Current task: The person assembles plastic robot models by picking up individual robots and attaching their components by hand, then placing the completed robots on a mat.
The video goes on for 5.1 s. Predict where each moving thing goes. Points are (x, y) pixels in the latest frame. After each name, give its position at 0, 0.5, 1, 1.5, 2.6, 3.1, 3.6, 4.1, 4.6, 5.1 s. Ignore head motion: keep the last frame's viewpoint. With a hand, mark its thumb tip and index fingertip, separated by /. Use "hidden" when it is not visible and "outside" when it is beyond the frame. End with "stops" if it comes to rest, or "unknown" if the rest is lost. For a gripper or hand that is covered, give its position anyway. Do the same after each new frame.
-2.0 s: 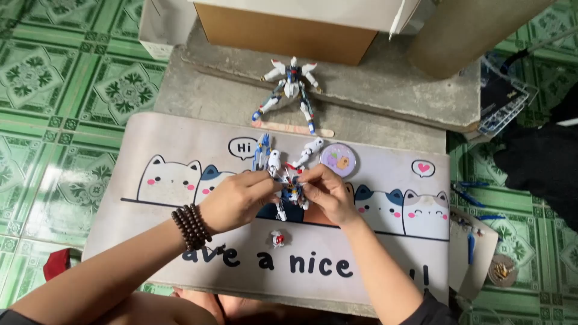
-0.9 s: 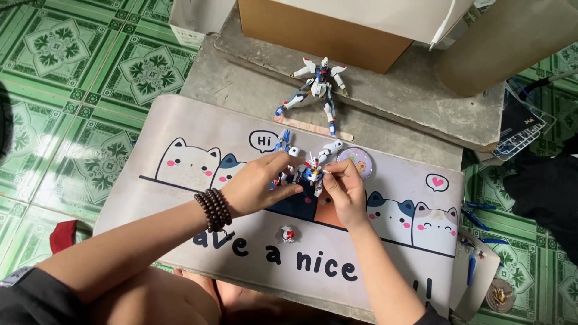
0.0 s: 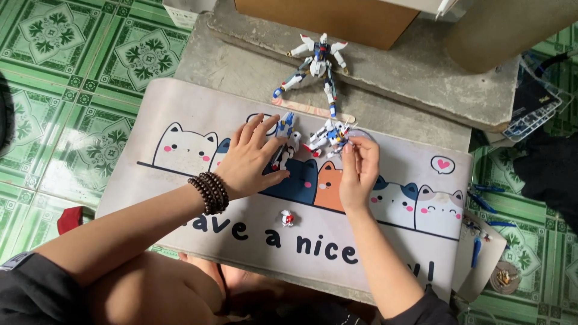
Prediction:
white and blue robot torso with head and arms: (333, 135) (333, 138) (325, 144) hidden (331, 148) (331, 148) (331, 148) (331, 148) (316, 139) (297, 127)
long blue and white shield piece: (284, 129) (284, 129) (278, 118) (327, 152) (345, 160) (302, 223) (302, 224) (306, 216) (308, 185) (331, 162)
white robot leg with red foot: (286, 153) (286, 153) (286, 153) (286, 153) (297, 118) hidden hidden hidden (295, 171) (295, 171)
left hand: (286, 174)/(283, 141) (277, 151)/(274, 116) (272, 145)/(269, 118) (308, 171)/(313, 163) (282, 128)/(295, 99) (289, 173)/(301, 145) (301, 181)/(314, 155) (318, 166)/(331, 130) (310, 147)/(324, 113) (291, 138)/(295, 100)
right hand: (350, 145)/(351, 140) (348, 146)/(350, 142) (345, 144)/(350, 135) (321, 165)/(334, 148) (359, 147)/(323, 150) (307, 225)/(284, 231) (302, 230)/(274, 224) (308, 234)/(275, 211) (301, 205)/(302, 209) (336, 147)/(321, 158)

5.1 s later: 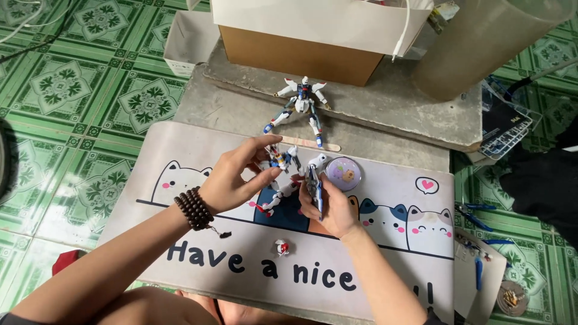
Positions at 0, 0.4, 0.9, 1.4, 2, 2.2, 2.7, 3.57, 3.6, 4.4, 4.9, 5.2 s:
white and blue robot torso with head and arms: (282, 160) (294, 176) (291, 180) (291, 181) (294, 185) (293, 186) (299, 186) (304, 183) (304, 183) (315, 159) (313, 167) (305, 178)
long blue and white shield piece: (316, 190) (320, 190) (319, 190) (316, 190) (317, 194) (318, 195) (325, 198) (328, 200) (328, 201) (325, 185) (326, 193) (323, 200)
left hand: (276, 170)/(278, 136) (288, 183)/(292, 148) (285, 185)/(289, 151) (281, 185)/(290, 161) (286, 188)/(296, 167) (287, 188)/(295, 168) (293, 191)/(300, 167) (294, 189)/(302, 156) (294, 188)/(300, 153) (286, 212)/(282, 180) (286, 175)/(282, 165) (292, 192)/(290, 160)
right hand: (321, 176)/(308, 187) (320, 182)/(310, 187) (322, 175)/(310, 185) (319, 177)/(311, 188) (321, 175)/(307, 178) (322, 177)/(307, 177) (329, 184)/(305, 172) (330, 181)/(310, 168) (331, 181)/(311, 167) (338, 170)/(328, 154) (339, 175)/(323, 162) (330, 182)/(315, 172)

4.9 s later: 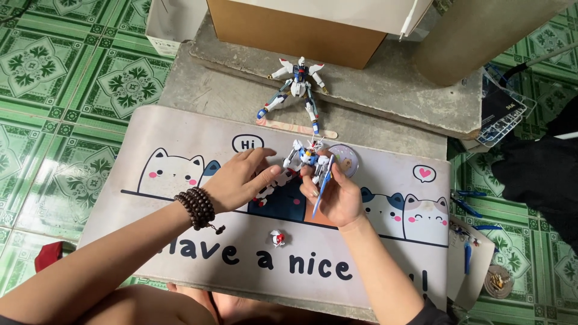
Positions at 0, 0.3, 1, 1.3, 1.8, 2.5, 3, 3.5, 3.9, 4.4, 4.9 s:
white and blue robot torso with head and arms: (308, 156) (300, 168) (298, 178) (296, 178) (295, 180) (296, 180) (289, 176) (291, 176) (294, 174) (340, 151) (331, 152)
long blue and white shield piece: (322, 183) (319, 192) (324, 197) (324, 197) (323, 197) (328, 196) (320, 191) (320, 191) (323, 191) (344, 193) (340, 193)
white robot leg with red foot: (270, 188) (270, 188) (270, 188) (270, 188) (270, 188) (270, 188) (270, 188) (270, 188) (270, 188) (270, 188) (276, 160)
left hand: (280, 166)/(276, 155) (287, 184)/(284, 149) (285, 193)/(281, 168) (281, 195)/(285, 162) (281, 200)/(284, 171) (284, 206)/(283, 174) (276, 202)/(279, 170) (277, 202)/(281, 169) (282, 204)/(284, 153) (277, 196)/(286, 151) (262, 170)/(273, 155)
right hand: (335, 165)/(319, 151) (327, 173)/(311, 161) (326, 173)/(309, 168) (324, 174)/(307, 167) (322, 173)/(306, 169) (323, 170)/(304, 169) (305, 182)/(299, 164) (306, 178)/(299, 163) (308, 181)/(303, 160) (351, 159)/(347, 170) (342, 159)/(340, 167)

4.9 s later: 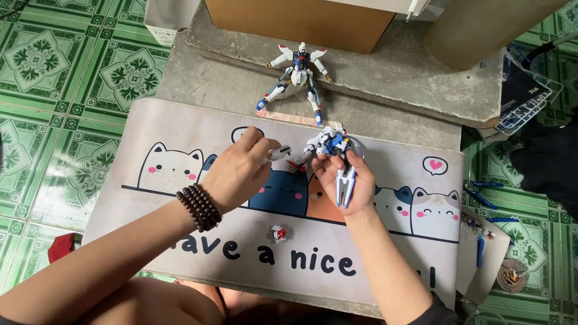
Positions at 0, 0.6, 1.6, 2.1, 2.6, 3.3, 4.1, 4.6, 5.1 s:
white and blue robot torso with head and arms: (336, 144) (312, 154) (322, 148) (342, 123) (327, 123) (328, 132) (320, 136) (302, 145) (297, 145)
long blue and white shield piece: (345, 186) (333, 182) (333, 176) (339, 166) (318, 159) (324, 170) (316, 173) (306, 174) (297, 178)
white robot leg with red foot: (277, 153) (262, 180) (258, 174) (262, 187) stops
white robot leg with red foot: (310, 151) (310, 151) (310, 151) (286, 149) (259, 133) (272, 155) (272, 155) hidden hidden
small white and red waist piece: (279, 233) (279, 233) (279, 233) (279, 233) (279, 233) (279, 233) (289, 205) (283, 156) (287, 155)
left hand: (264, 163)/(276, 148) (257, 193)/(264, 167) (272, 172)/(269, 161) (293, 166)/(284, 154) (253, 140)/(247, 137) (276, 202)/(270, 170) (291, 215)/(290, 199) (294, 167)/(291, 155) (281, 147)/(293, 167)
right hand: (347, 150)/(345, 158) (320, 161)/(325, 152) (341, 137)/(324, 144) (356, 133)/(341, 141) (345, 135)/(334, 124) (345, 141)/(333, 130) (339, 143)/(328, 133) (318, 154)/(311, 139) (307, 153)/(303, 139)

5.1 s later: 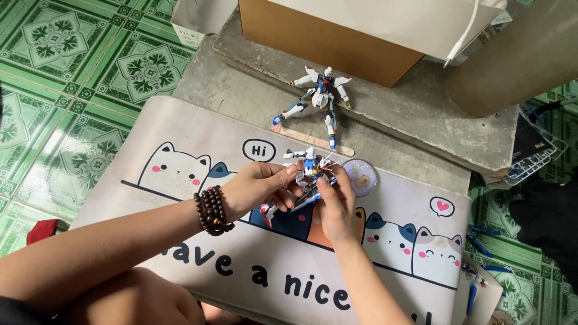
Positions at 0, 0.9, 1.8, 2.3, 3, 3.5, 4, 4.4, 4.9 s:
white and blue robot torso with head and arms: (312, 167) (309, 172) (302, 179) (304, 182) (308, 176) (307, 166) (326, 167) (345, 172) (328, 183)
long blue and white shield piece: (307, 200) (294, 202) (284, 215) (284, 216) (294, 210) (301, 205) (334, 205) (356, 207) (348, 214)
small white and red waist piece: (300, 175) (297, 178) (292, 188) (294, 189) (296, 184) (297, 176) (319, 179) (338, 184) (323, 195)
left hand: (297, 167)/(304, 187) (291, 182)/(294, 166) (288, 194)/(287, 184) (292, 201)/(285, 189) (295, 192)/(291, 179) (294, 182)/(293, 171) (298, 191)/(302, 192) (279, 208)/(279, 183) (296, 182)/(305, 161)
right hand: (321, 177)/(318, 161) (319, 179)/(318, 168) (308, 190)/(313, 184) (306, 190)/(310, 181) (323, 181)/(312, 169) (316, 188)/(316, 154) (357, 174)/(328, 181) (381, 170)/(340, 159) (356, 177)/(320, 168)

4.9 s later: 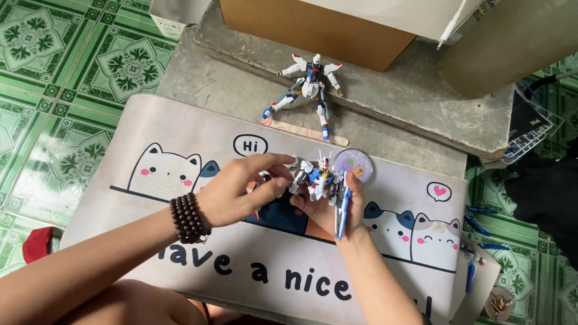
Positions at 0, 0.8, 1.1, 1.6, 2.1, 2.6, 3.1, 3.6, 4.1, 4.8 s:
white and blue robot torso with head and arms: (320, 178) (302, 182) (301, 183) (328, 177) (330, 161) (321, 164) (329, 159) (324, 160) (316, 160) (316, 163)
long blue and white shield piece: (342, 209) (330, 211) (330, 211) (349, 207) (321, 203) (310, 205) (322, 201) (320, 201) (312, 201) (310, 201)
white robot leg with red foot: (268, 205) (268, 205) (268, 205) (268, 205) (268, 205) (268, 205) (268, 205) (268, 205) (279, 201) (292, 197)
white robot leg with red foot: (280, 164) (280, 164) (280, 164) (280, 164) (267, 164) (289, 173) (263, 162) (269, 176) (273, 171) (273, 171)
small white and red waist piece: (316, 190) (300, 197) (300, 199) (326, 191) (324, 173) (313, 175) (324, 171) (318, 170) (308, 170) (308, 171)
left hand: (285, 182)/(294, 159) (282, 183)/(285, 172) (284, 188)/(284, 175) (265, 166)/(275, 156) (261, 181)/(255, 166) (278, 184)/(280, 173) (264, 173)/(260, 157) (274, 188)/(273, 167) (277, 203)/(270, 189) (283, 208)/(281, 187)
right hand: (348, 171)/(312, 163) (329, 175)/(302, 163) (328, 174)/(299, 166) (357, 167)/(311, 153) (344, 162)/(323, 149) (325, 168)/(319, 159) (344, 156)/(326, 154) (336, 157)/(317, 155) (325, 161)/(314, 158) (325, 161)/(316, 160)

